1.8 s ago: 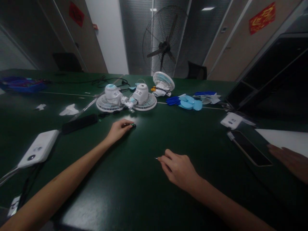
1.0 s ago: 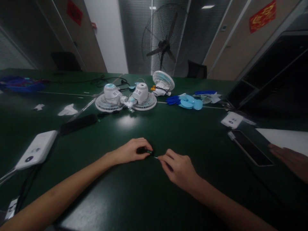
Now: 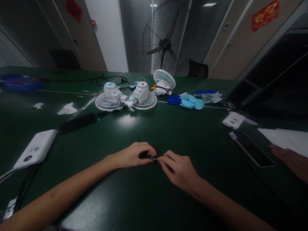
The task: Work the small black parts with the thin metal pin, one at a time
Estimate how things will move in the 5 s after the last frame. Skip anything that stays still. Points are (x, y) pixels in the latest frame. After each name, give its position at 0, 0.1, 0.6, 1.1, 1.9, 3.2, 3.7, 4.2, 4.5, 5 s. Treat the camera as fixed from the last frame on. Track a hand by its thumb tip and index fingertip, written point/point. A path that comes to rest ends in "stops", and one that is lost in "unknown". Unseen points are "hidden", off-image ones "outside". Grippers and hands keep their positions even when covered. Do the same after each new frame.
thin metal pin tool with black handle: (158, 160) (158, 161) (158, 158) (163, 152) (162, 154) (159, 158) (158, 158) (160, 156) stops
small black part: (153, 158) (152, 160) (154, 159) (155, 156) (119, 119) (151, 155) (152, 156) stops
left hand: (152, 163)/(156, 158) (152, 165)/(157, 160) (153, 166)/(160, 157) (151, 161)/(159, 158) (119, 119)/(120, 118) (152, 161)/(156, 157) (153, 161)/(157, 158) (154, 165)/(160, 157) (154, 164)/(161, 158) (152, 160)/(156, 155)
right hand: (164, 163)/(158, 161) (162, 165)/(157, 163) (164, 161)/(158, 159) (167, 156)/(162, 154) (166, 159)/(162, 156) (164, 161)/(158, 158) (164, 162)/(158, 159) (165, 159)/(159, 157) stops

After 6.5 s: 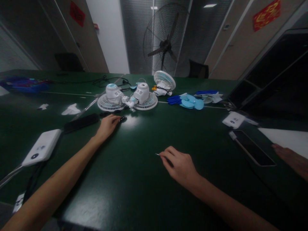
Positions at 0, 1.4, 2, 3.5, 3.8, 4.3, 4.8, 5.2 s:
small black part: (123, 119) (124, 119) (125, 121) (127, 124) (127, 125) (145, 145) (153, 154) (153, 155)
left hand: (120, 119)/(122, 119) (124, 119)/(124, 117) (125, 120)/(125, 119) (128, 124)/(127, 124) (130, 124)/(127, 125) (149, 148)/(146, 145) (154, 160)/(153, 156) (155, 160)/(154, 156)

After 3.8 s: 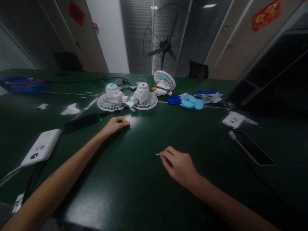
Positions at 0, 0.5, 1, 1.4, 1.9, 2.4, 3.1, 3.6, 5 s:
small black part: (128, 124) (145, 144) (153, 154) (153, 155) (154, 155) (155, 156) (154, 155) (155, 157) (132, 124)
left hand: (130, 124)/(127, 125) (149, 148)/(147, 145) (154, 159)/(153, 156) (155, 159)/(154, 156) (157, 160)/(155, 157) (158, 162)/(156, 159) (157, 163)/(159, 157) (158, 165)/(160, 158) (132, 127)/(134, 123)

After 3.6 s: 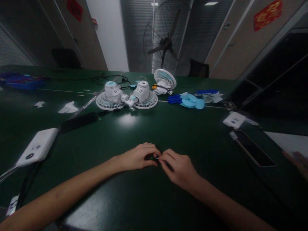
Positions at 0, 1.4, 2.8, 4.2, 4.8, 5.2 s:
small black part: (155, 158) (132, 123) (115, 114) (117, 117) (149, 148) (151, 151)
left hand: (158, 167)/(161, 160) (131, 126)/(133, 123) (118, 115)/(118, 113) (119, 117)/(118, 115) (152, 152)/(151, 151) (151, 156)/(157, 151)

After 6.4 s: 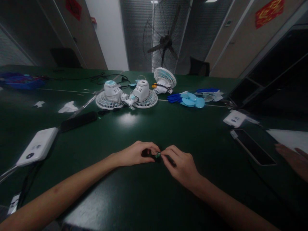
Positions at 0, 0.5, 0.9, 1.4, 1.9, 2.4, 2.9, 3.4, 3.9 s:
thin metal pin tool with black handle: (166, 156) (171, 152) (170, 152) (170, 153) (170, 153) (170, 154) (170, 154) (168, 155) (165, 159)
small black part: (156, 155) (160, 153) (155, 149) (123, 122) (122, 122) (122, 121) (122, 122) (130, 129) (152, 153)
left hand: (154, 164)/(161, 153) (155, 163)/(164, 149) (153, 154)/(161, 148) (122, 122)/(124, 119) (118, 119)/(120, 118) (121, 121)/(121, 118) (122, 123)/(123, 118) (131, 132)/(134, 127) (150, 158)/(159, 150)
right hand: (165, 157)/(160, 156) (170, 152)/(167, 151) (169, 151)/(165, 151) (168, 153)/(165, 152) (168, 153)/(164, 152) (169, 153)/(165, 152) (168, 153)/(165, 152) (167, 155)/(163, 154) (164, 159)/(161, 159)

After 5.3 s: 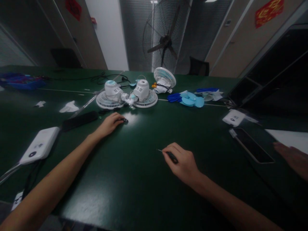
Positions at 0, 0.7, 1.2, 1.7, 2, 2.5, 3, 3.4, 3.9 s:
small black part: (124, 120) (118, 118) (119, 118) (135, 131) (153, 152) (153, 153) (152, 154) (153, 154) (152, 150)
left hand: (124, 121)/(126, 120) (113, 117)/(113, 116) (119, 117)/(118, 116) (135, 133)/(136, 132) (153, 157)/(153, 154) (152, 157)/(154, 154) (148, 159)/(154, 153) (145, 149)/(147, 148) (149, 148)/(152, 149)
right hand: (166, 153)/(162, 152) (166, 154)/(162, 153) (165, 154)/(162, 153) (165, 154)/(161, 154) (165, 155)/(161, 155) (163, 157)/(160, 158) (165, 157)/(161, 157) stops

